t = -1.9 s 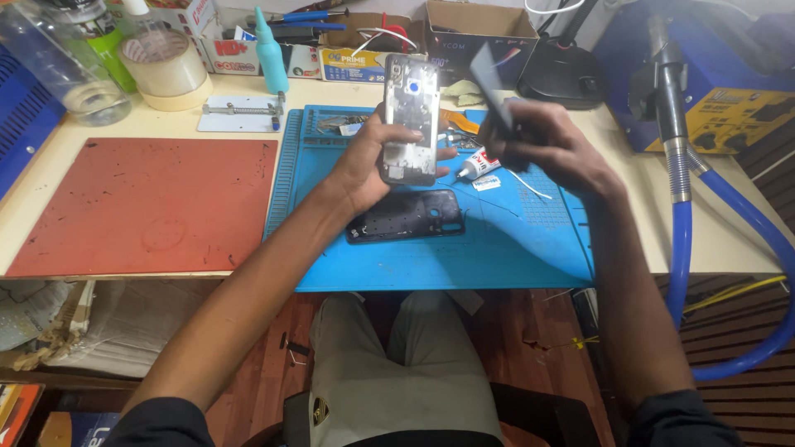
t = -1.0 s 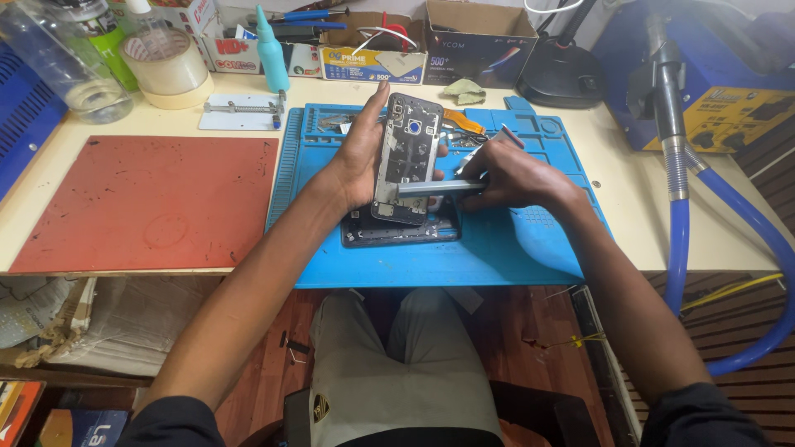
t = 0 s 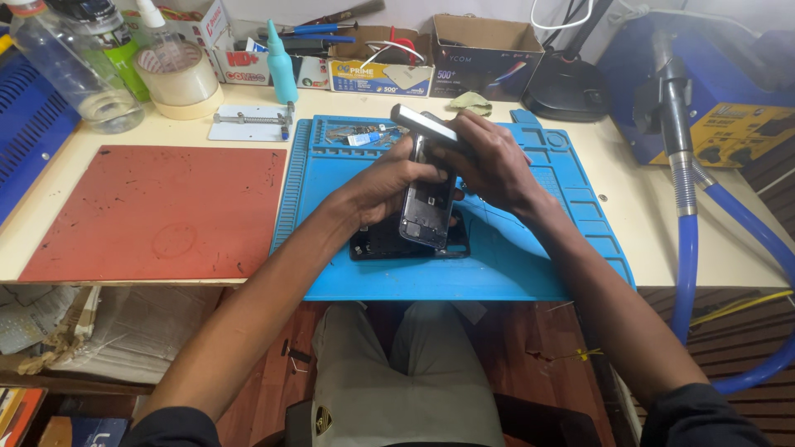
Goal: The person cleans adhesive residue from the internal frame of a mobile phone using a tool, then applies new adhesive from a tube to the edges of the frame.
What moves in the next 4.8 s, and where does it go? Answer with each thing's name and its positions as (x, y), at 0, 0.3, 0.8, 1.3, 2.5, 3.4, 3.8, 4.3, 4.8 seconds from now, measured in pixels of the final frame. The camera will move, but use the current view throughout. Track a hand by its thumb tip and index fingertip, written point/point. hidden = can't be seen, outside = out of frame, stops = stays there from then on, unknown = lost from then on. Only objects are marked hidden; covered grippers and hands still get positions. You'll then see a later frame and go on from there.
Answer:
gray pen-shaped electric tool: (435, 129) (440, 130) (434, 136) (435, 137) (518, 90) (467, 130) (475, 124) (522, 99) (517, 103)
left hand: (443, 175)/(447, 141) (443, 174)/(447, 141) (445, 177)/(453, 157) (446, 176)/(457, 161) (432, 152)/(443, 137) (426, 159)/(442, 138) (428, 162)/(444, 140) stops
right hand: (437, 154)/(448, 142) (446, 151)/(450, 133) (441, 155)/(443, 133) (445, 155)/(457, 143) (487, 111)/(494, 89) (454, 161)/(449, 130) (458, 156)/(459, 112) (487, 122)/(505, 94) (479, 128)/(500, 97)

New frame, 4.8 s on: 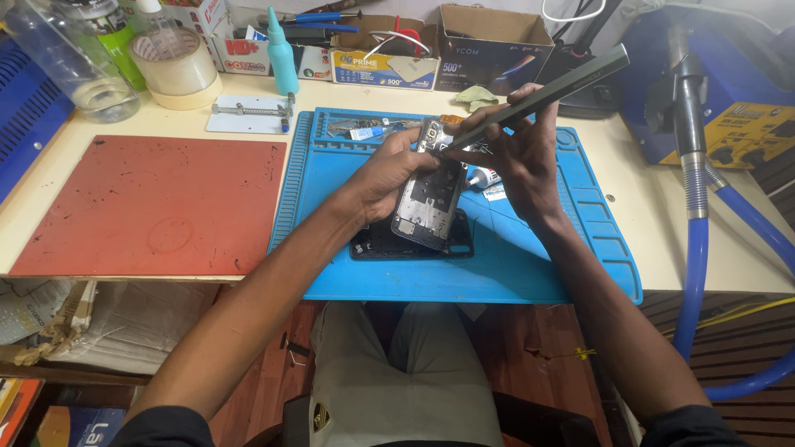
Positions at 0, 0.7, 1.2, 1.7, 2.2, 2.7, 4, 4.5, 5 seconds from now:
opened phone with exposed internal frame: (431, 184) (430, 184) (430, 185) (431, 188) (431, 188) (401, 148) (309, 149) (279, 178) (310, 184)
gray pen-shaped electric tool: (532, 101) (527, 109) (523, 114) (525, 109) (525, 107) (548, 74) (358, 180) (346, 187) (403, 144)
left hand: (438, 165)/(452, 138) (443, 166)/(451, 136) (443, 165)/(453, 136) (440, 171)/(453, 135) (441, 171)/(455, 140) (401, 114)/(410, 100) (274, 90)/(298, 88) (218, 114)/(269, 105) (258, 99)/(317, 112)
right hand: (490, 126)/(514, 94) (489, 135)/(506, 104) (480, 138)/(502, 110) (476, 137)/(498, 110) (477, 139)/(499, 107) (514, 114)/(516, 84) (368, 216)/(366, 204) (367, 219)/(361, 208) (403, 186)/(409, 181)

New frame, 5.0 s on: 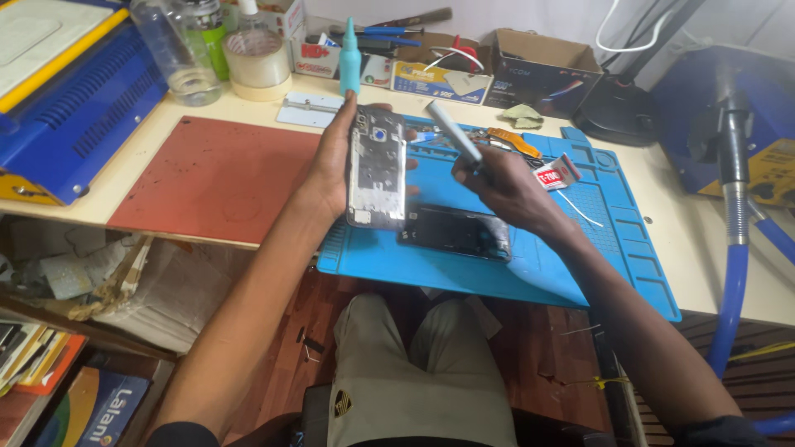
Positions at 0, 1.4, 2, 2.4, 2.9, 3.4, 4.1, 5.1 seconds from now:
opened phone with exposed internal frame: (376, 168) (459, 195) (459, 193) (456, 194) (453, 197) stops
gray pen-shaped electric tool: (461, 140) (523, 126) (510, 135) (510, 130) (515, 130) (584, 114) (577, 121) (562, 122)
left hand: (348, 91)/(391, 108) (453, 102)/(491, 139) (454, 102)/(487, 138) (454, 104)/(484, 140) (450, 103)/(486, 136) (446, 105)/(487, 152) stops
right hand: (457, 176)/(462, 174) (501, 151)/(502, 146) (497, 155)/(499, 144) (496, 155)/(503, 143) (506, 158)/(499, 149) (550, 125)/(565, 110) (530, 133)/(551, 118) (519, 140)/(541, 120)

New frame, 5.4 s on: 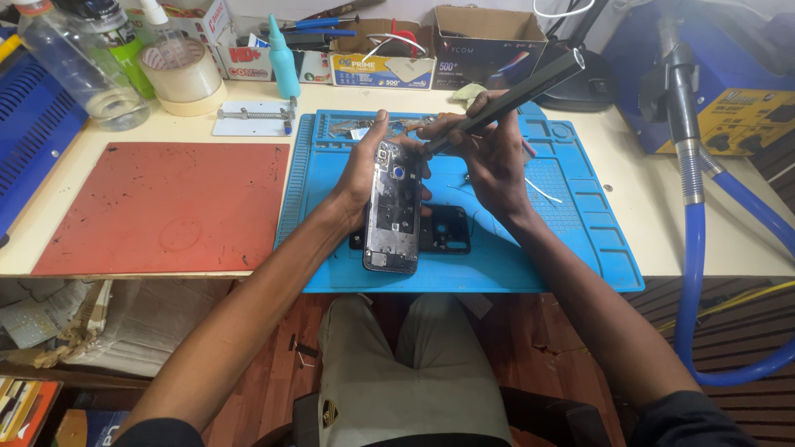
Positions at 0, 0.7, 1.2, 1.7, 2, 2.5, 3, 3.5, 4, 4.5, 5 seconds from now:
opened phone with exposed internal frame: (394, 206) (394, 208) (393, 208) (359, 169) (325, 168) (291, 183) (312, 186) (389, 192) (372, 202) (380, 198) (406, 205)
gray pen-shaped electric tool: (502, 104) (501, 109) (502, 112) (485, 89) (433, 129) (400, 187) (441, 192) stops
white and red T-7000 glue tube: (527, 148) (527, 148) (527, 148) (527, 148) (527, 148) (527, 148) (518, 186) (536, 181) (562, 194) (540, 174) (536, 172)
left hand: (376, 110)/(423, 154) (377, 113)/(423, 156) (375, 111)/(425, 156) (323, 77)/(375, 106) (278, 75)/(339, 102) (250, 90)/(306, 126) (283, 85)/(342, 122) (386, 97)/(430, 140) (358, 107)/(409, 149) (342, 99)/(414, 140) (395, 103)/(436, 168)
right hand: (452, 132)/(472, 109) (452, 134)/(472, 107) (458, 133)/(473, 113) (468, 130)/(463, 110) (443, 156)/(442, 135) (424, 196)/(419, 176) (499, 174)/(491, 148) (520, 182)/(517, 151) (463, 266)/(435, 203) (499, 184)/(495, 151) (512, 182)/(523, 158)

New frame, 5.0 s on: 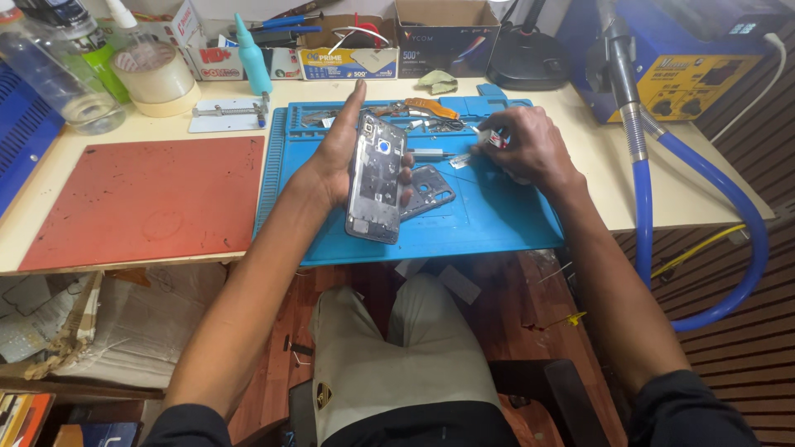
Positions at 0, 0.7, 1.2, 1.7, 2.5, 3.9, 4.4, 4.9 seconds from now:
opened phone with exposed internal frame: (376, 178) (376, 169) (379, 161) (372, 162) (380, 166) (383, 176) (378, 158) (376, 158)
white and red T-7000 glue tube: (494, 139) (453, 125) (431, 111) (415, 142) (415, 144) (387, 142) (385, 156) (378, 166)
left hand: (357, 81)/(402, 141) (361, 99)/(402, 126) (358, 102)/(403, 119) (389, 115)/(401, 104) (404, 139)/(419, 126) (390, 97)/(431, 119) (380, 86)/(415, 108) (371, 85)/(407, 112)
right hand: (475, 152)/(484, 129) (444, 120)/(437, 96) (446, 126)/(422, 81) (427, 131)/(434, 102) (426, 114)/(420, 104) (409, 142)/(394, 121) (406, 161)/(392, 138) (396, 173)/(383, 150)

